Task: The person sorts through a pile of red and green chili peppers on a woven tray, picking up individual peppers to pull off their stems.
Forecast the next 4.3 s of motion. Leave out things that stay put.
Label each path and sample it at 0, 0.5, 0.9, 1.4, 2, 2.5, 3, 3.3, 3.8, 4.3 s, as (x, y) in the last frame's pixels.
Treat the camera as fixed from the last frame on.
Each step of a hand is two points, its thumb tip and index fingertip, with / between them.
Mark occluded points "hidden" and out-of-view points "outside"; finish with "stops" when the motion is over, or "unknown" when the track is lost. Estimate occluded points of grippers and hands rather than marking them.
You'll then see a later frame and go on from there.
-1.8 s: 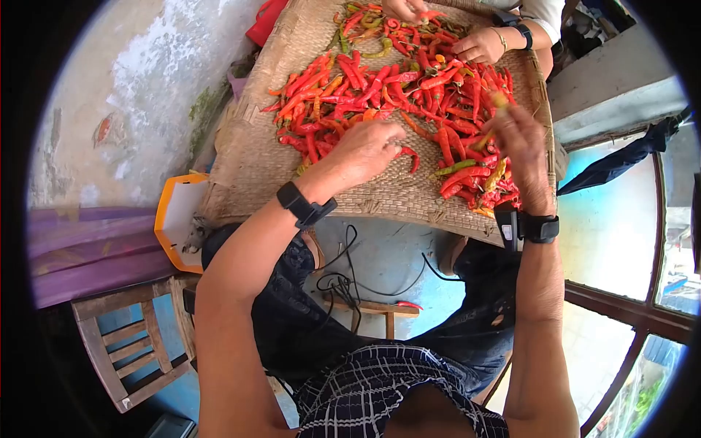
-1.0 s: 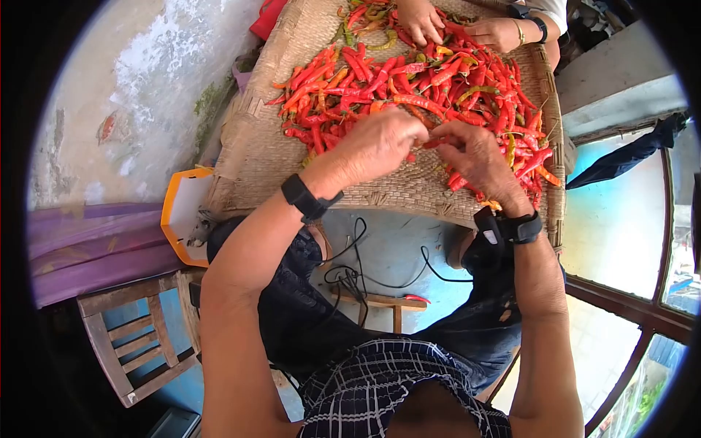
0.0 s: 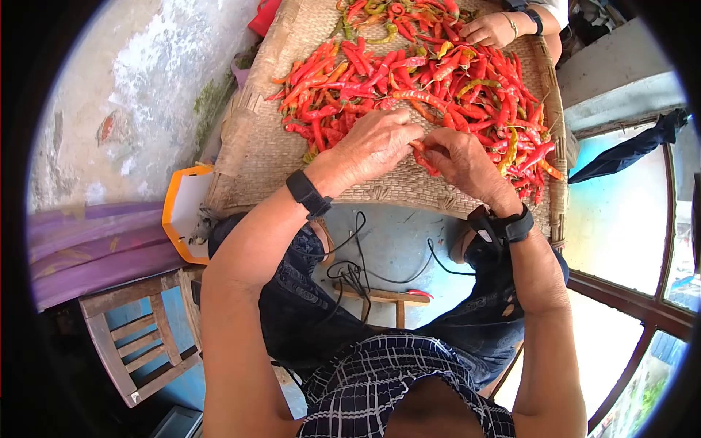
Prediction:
curved orange chili pepper: (418, 146) (522, 75) (513, 93) stops
wrinkled red chili pepper: (425, 164) (425, 164) (425, 164) (425, 164) (425, 164) (425, 164) (405, 149) (419, 140) (449, 139) (466, 108)
small orange chili pepper: hidden (404, 130) (399, 110) (400, 134) (408, 142) (420, 153) (420, 148) (436, 135) hidden hidden
long red chili pepper: hidden hidden hidden hidden hidden (416, 123) (410, 117) (416, 106) (425, 123) (412, 108)
left hand: (408, 148)/(412, 138) (396, 140)/(404, 126) (413, 111)/(414, 109) (400, 107)/(404, 98) (410, 109)/(418, 104) (384, 141)/(393, 131) (380, 124)/(385, 113) (397, 126)/(399, 111) (422, 153)/(424, 132) (428, 134)/(429, 114)
right hand: (434, 155)/(428, 142) (513, 99)/(517, 88) (415, 146)/(425, 122) (520, 83)/(507, 80) (404, 166)/(407, 173) (440, 150)/(435, 144) (425, 160)/(423, 144) (432, 150)/(435, 128) (450, 126)/(451, 118) (430, 139)/(430, 126)

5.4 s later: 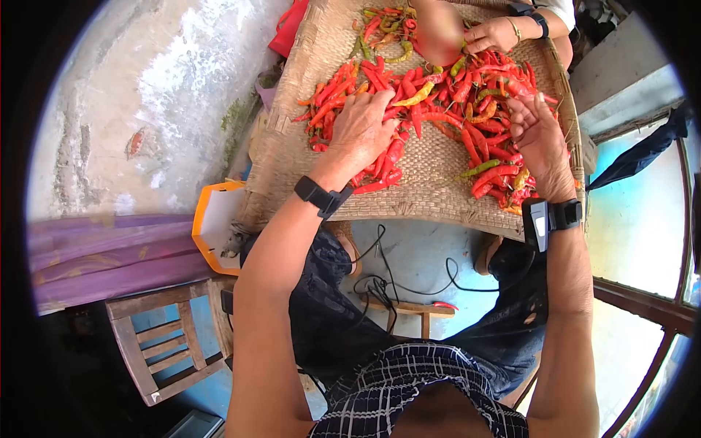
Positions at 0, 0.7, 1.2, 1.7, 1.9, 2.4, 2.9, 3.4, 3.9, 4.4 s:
yellow chili pepper: (416, 96) (443, 130) (464, 129) (534, 82) stops
tapered red chili pepper: hidden hidden hidden (436, 139) (435, 134) (427, 108) (459, 139) hidden hidden hidden
plump red chili pepper: hidden hidden hidden hidden hidden hidden hidden (422, 155) (426, 136) (415, 131)
left hand: (394, 122)/(393, 97) (415, 169)/(425, 164) (429, 185)/(436, 184) (421, 150)/(427, 148) (422, 145)/(429, 131) (414, 122)/(417, 113) (434, 158)/(435, 136) (414, 186)/(417, 165) (431, 153)/(433, 144) (422, 141)/(424, 130)
right hand: (529, 96)/(513, 97) (459, 148)/(454, 148) (456, 143)/(457, 159) (453, 177)/(465, 153) (452, 179)/(460, 156) (537, 95)/(522, 102) (475, 124)/(472, 138) (450, 151)/(444, 152) (437, 158)/(430, 167) (477, 126)/(473, 136)

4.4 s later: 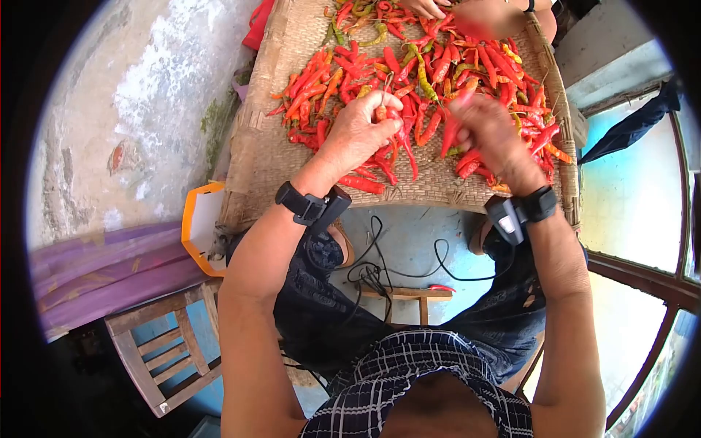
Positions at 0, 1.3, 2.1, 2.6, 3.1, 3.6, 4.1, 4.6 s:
handful of red chili peppers: hidden hidden (370, 132) (382, 100) (397, 104) (399, 104) (400, 119) (393, 118)
orange-red chili pepper: (429, 128) (429, 128) (429, 128) (427, 130) (424, 132) (434, 127) (446, 114) (479, 91)
left hand: (399, 123)/(401, 111) (368, 181)/(387, 141) (372, 173)/(384, 157) (397, 121)/(400, 98) (418, 124)/(414, 102) (418, 121)/(416, 110) (424, 128)/(420, 133) (415, 129)/(413, 128)
right hand: (457, 103)/(454, 113) (473, 93)/(464, 107) (432, 133)/(427, 129) (419, 141)/(415, 133) (432, 135)/(427, 131) (460, 102)/(452, 110) (433, 122)/(429, 127) (496, 76)/(485, 84)

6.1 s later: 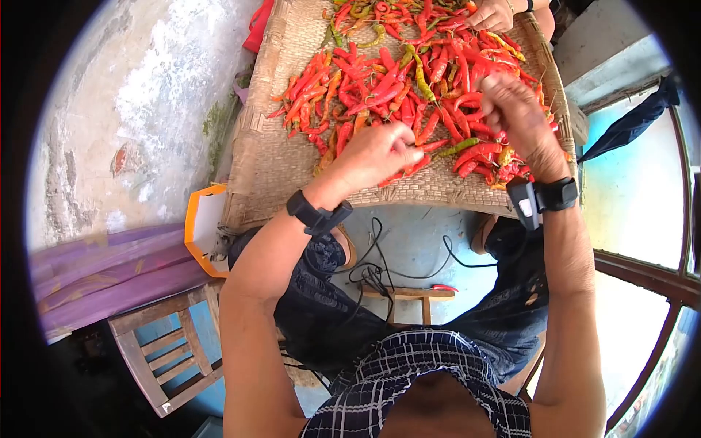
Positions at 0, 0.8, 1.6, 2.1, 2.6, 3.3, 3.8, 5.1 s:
slender red chili pepper: (410, 170) (410, 170) (394, 171) hidden hidden hidden hidden hidden
short green chili pepper: (460, 147) (460, 147) (460, 147) (460, 147) (422, 169) hidden hidden hidden
glossy red chili pepper: hidden (385, 92) (381, 103) (380, 99) (392, 115) (439, 129) hidden hidden
long yellow-green chili pepper: (422, 81) (422, 81) (422, 81) (422, 81) (422, 81) (422, 81) hidden (418, 120)
left hand: (418, 152)/(408, 142) (382, 121)/(380, 104) (386, 119)/(389, 115) (388, 106)/(390, 105) (399, 127)/(397, 125) (430, 138)/(422, 132) (436, 112)/(429, 81) (397, 138)/(407, 92)
right hand: (488, 81)/(477, 89) (438, 123)/(442, 132) (422, 170)/(416, 164) (475, 92)/(473, 97) (446, 176)/(433, 158) (437, 153)/(435, 147) (489, 99)/(494, 79) (435, 154)/(433, 150)

